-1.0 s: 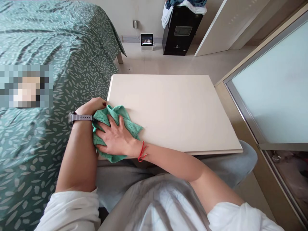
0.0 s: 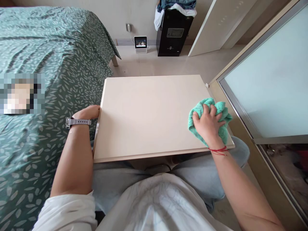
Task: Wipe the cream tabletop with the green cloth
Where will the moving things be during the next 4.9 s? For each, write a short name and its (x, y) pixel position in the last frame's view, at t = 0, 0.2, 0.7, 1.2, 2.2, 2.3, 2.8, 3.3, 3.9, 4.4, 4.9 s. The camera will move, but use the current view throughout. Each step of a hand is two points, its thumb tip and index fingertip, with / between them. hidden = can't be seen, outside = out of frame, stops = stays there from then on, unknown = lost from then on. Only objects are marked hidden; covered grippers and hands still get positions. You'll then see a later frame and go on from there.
green cloth: (209, 122) (186, 120) (118, 131) (118, 137) (215, 130) (212, 129) (131, 136) (115, 141) (217, 136) (209, 104) (198, 84)
left hand: (106, 117)/(106, 115) (103, 115)/(104, 116) (101, 114)/(102, 116) (105, 115)/(104, 115) (99, 111)/(102, 113) (99, 111)/(102, 113) (100, 110)/(102, 113) (108, 116)/(104, 117) (98, 111)/(102, 114) unknown
right hand: (195, 112)/(200, 106) (172, 114)/(176, 106) (98, 138)/(100, 122) (104, 152)/(97, 138) (198, 122)/(204, 114) (194, 122)/(200, 114) (113, 143)/(113, 126) (100, 157)/(95, 142) (202, 138)/(200, 125) (200, 100)/(201, 92) (191, 77)/(195, 77)

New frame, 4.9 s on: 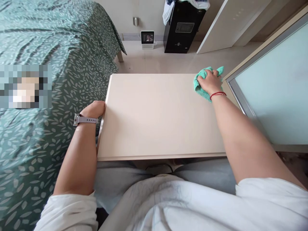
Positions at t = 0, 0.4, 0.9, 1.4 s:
green cloth: (207, 83) (187, 81) (123, 84) (130, 96)
right hand: (201, 75)/(204, 75) (176, 73)/(180, 74) (108, 86)/(111, 80) (118, 102)/(115, 90)

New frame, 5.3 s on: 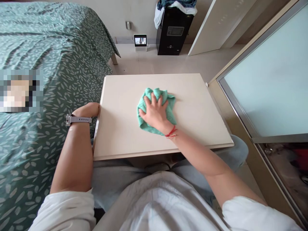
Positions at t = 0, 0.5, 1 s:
green cloth: (155, 111) (114, 125) (148, 114)
right hand: (140, 109)/(144, 97) (96, 134)/(93, 118) (134, 117)/(132, 104)

